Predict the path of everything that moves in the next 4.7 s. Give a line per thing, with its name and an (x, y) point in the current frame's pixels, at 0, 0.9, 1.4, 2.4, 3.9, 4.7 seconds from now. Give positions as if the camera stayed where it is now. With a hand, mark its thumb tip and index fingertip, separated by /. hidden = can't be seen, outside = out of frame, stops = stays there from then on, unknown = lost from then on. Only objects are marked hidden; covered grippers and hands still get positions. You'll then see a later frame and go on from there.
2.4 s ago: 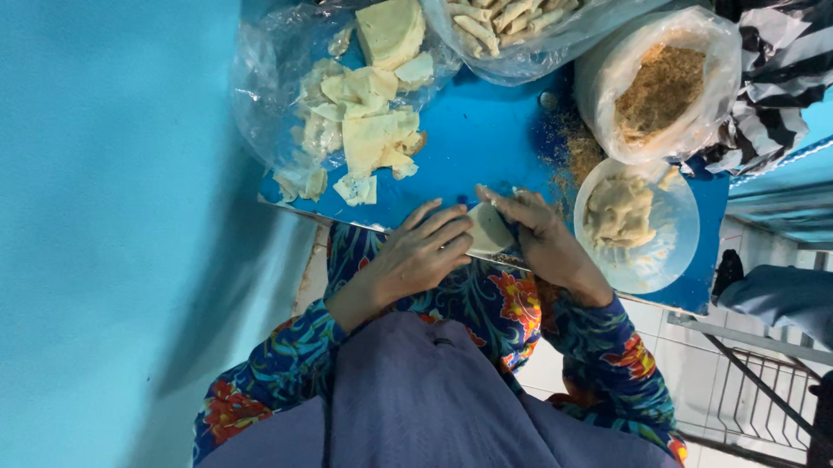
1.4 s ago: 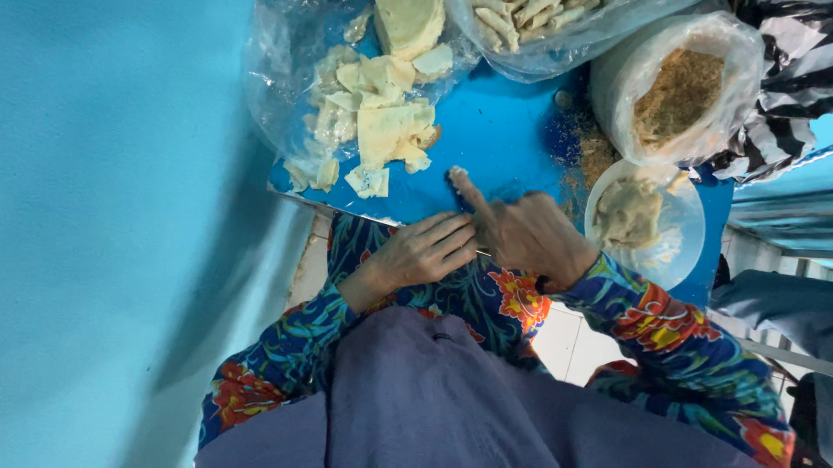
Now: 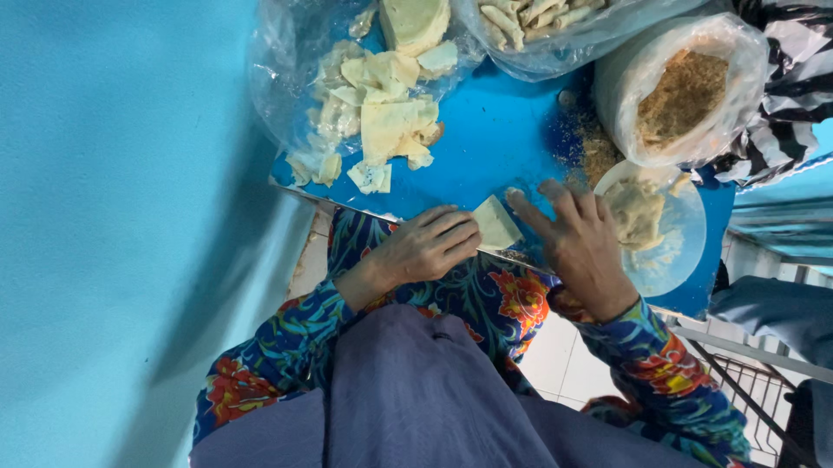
left hand: (474, 249)/(480, 237) (475, 249)/(479, 236) (476, 248)/(479, 237) (477, 251)/(480, 235) (473, 231)/(464, 225) (485, 254)/(493, 237)
right hand: (538, 231)/(508, 196) (520, 232)/(493, 198) (506, 242)/(484, 200) (553, 208)/(541, 191) (530, 245)/(531, 227) (529, 236)/(536, 218)

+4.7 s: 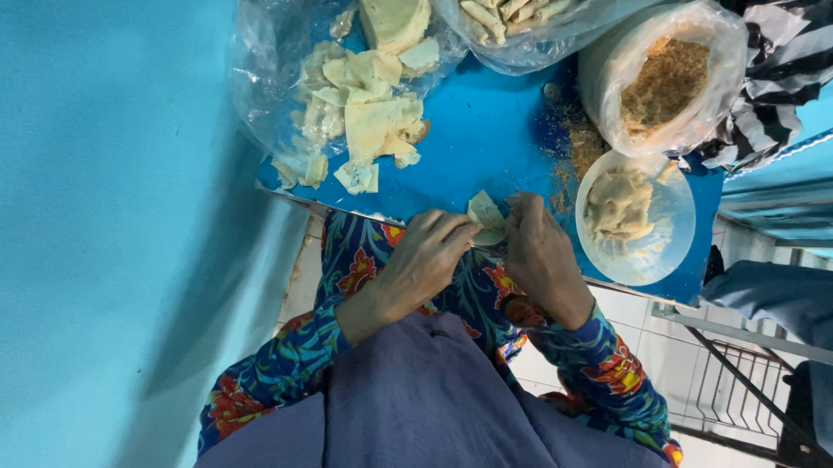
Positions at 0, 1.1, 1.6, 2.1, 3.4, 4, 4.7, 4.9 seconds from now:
small pale pastry wrapper: (484, 220) (479, 212) (483, 206) (483, 204) (492, 192) hidden hidden hidden
left hand: (469, 244)/(476, 226) (459, 238)/(470, 226) (465, 229)/(471, 222) (467, 219)/(470, 217) (489, 220)/(484, 165) (389, 138)/(383, 128) (378, 122)/(374, 110) (376, 114)/(373, 102)
right hand: (511, 224)/(517, 206) (489, 230)/(490, 216) (489, 224)/(496, 198) (491, 215)/(494, 193) (505, 227)/(506, 168) (526, 175)/(558, 117) (533, 231)/(538, 195) (539, 241)/(541, 210)

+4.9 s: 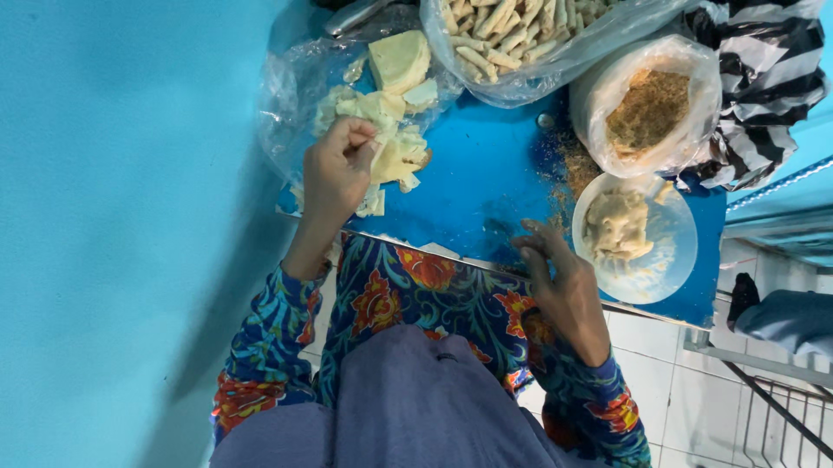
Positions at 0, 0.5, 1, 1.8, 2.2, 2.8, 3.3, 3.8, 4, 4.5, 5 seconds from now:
small pale pastry wrapper: (377, 143) (489, 218) (524, 223) (501, 240) (498, 239) (492, 238) (493, 243) stops
left hand: (374, 141)/(370, 131) (478, 201)/(483, 193) (500, 225)/(505, 214) (484, 258)/(489, 245) (475, 254)/(482, 248) (473, 258)/(477, 250) (472, 261)/(475, 251) (470, 259)/(474, 249) (471, 263)/(473, 252) stops
right hand: (527, 254)/(529, 224) (524, 244)/(549, 187) (537, 229)/(570, 180) (603, 302)/(606, 251) (605, 300)/(617, 272) (519, 247)/(501, 204) (506, 247)/(479, 222) (507, 245)/(490, 208) (521, 242)/(505, 200) (507, 260)/(486, 223) (513, 246)/(500, 207)

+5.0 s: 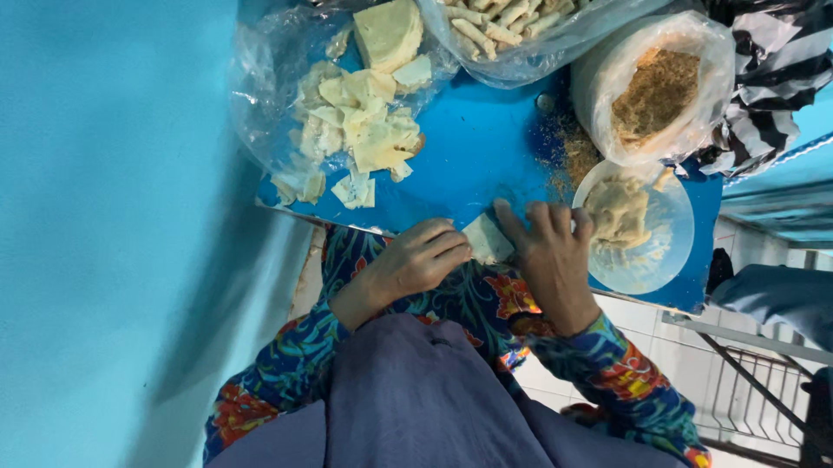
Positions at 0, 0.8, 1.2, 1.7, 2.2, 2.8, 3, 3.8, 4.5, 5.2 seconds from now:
small pale pastry wrapper: (485, 241) (499, 236) (488, 240) (484, 236) (488, 241) (488, 237) (488, 239) (485, 225) (490, 219) (492, 231)
left hand: (467, 260)/(468, 252) (465, 240)/(479, 232) (450, 251)/(467, 242) (450, 247)/(460, 241) (461, 254)/(467, 246) (469, 262)/(477, 244) (466, 263)/(475, 245) (467, 238)/(478, 230) (476, 227)/(476, 228) (474, 244)/(483, 232)
right hand: (512, 242)/(500, 202) (637, 146)/(661, 124) (632, 59)/(652, 38) (502, 219)/(518, 201) (522, 249)/(529, 229) (511, 243)/(524, 217) (519, 246)/(525, 215) (489, 243)/(489, 206) (495, 233)/(501, 192) (506, 250)/(509, 215)

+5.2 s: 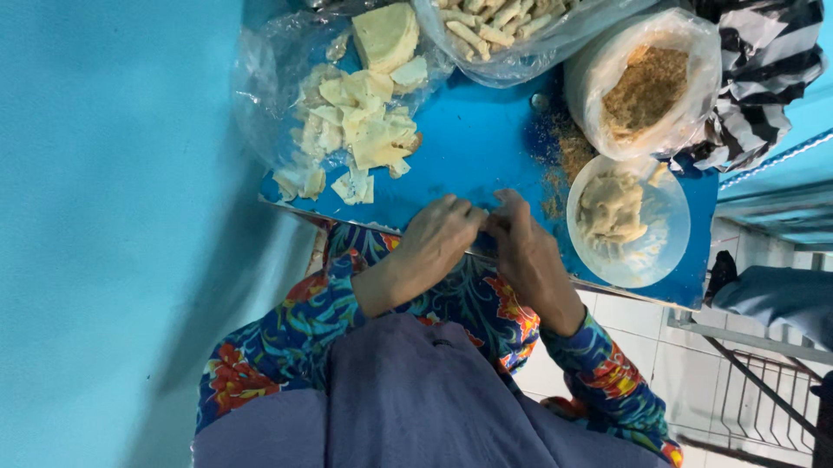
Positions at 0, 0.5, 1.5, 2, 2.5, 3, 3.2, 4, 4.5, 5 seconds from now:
small pale pastry wrapper: (484, 213) (487, 204) (469, 175) hidden hidden hidden hidden hidden hidden hidden
thick stack of pastry wrappers: (385, 36) (385, 36) (385, 36) (385, 36) (385, 36) (385, 36) (385, 36) (406, 42) outside (500, 235)
pile of torn wrapper scraps: (362, 120) (362, 120) (369, 124) (356, 123) (365, 127) (366, 125) (360, 131) (386, 138) stops
left hand: (469, 228)/(477, 216) (485, 221)/(479, 173) (348, 102)/(350, 93) (329, 95)/(360, 97) (360, 127)/(367, 113) (370, 123)/(371, 103) (391, 134)/(388, 104) (431, 44)/(410, 10) outside (511, 257)/(488, 173)
right hand: (498, 232)/(500, 198) (514, 240)/(503, 184) (513, 187)/(520, 130) (532, 85)/(568, 19) (488, 159)/(500, 106) (430, 115)/(439, 70) (427, 114)/(437, 72) (493, 241)/(501, 191) (405, 177)/(400, 119) (507, 253)/(541, 172)

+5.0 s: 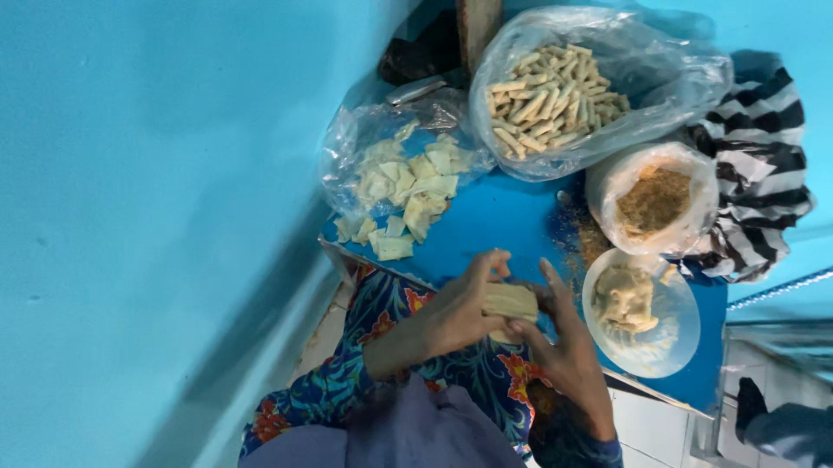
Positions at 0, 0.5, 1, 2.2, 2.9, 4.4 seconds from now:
thick stack of pastry wrappers: (509, 309) (526, 361) (536, 321) (511, 289) (499, 238) (411, 237)
left hand: (516, 329)/(503, 255) (424, 248)/(379, 213) (422, 292)/(414, 248) (375, 278)/(406, 250) (397, 262)/(418, 249) (418, 243)/(378, 211)
right hand: (513, 326)/(548, 261) (544, 372)/(574, 320) (544, 342)/(587, 298) (517, 301)/(538, 259) (512, 238)/(536, 201) (500, 312)/(501, 282)

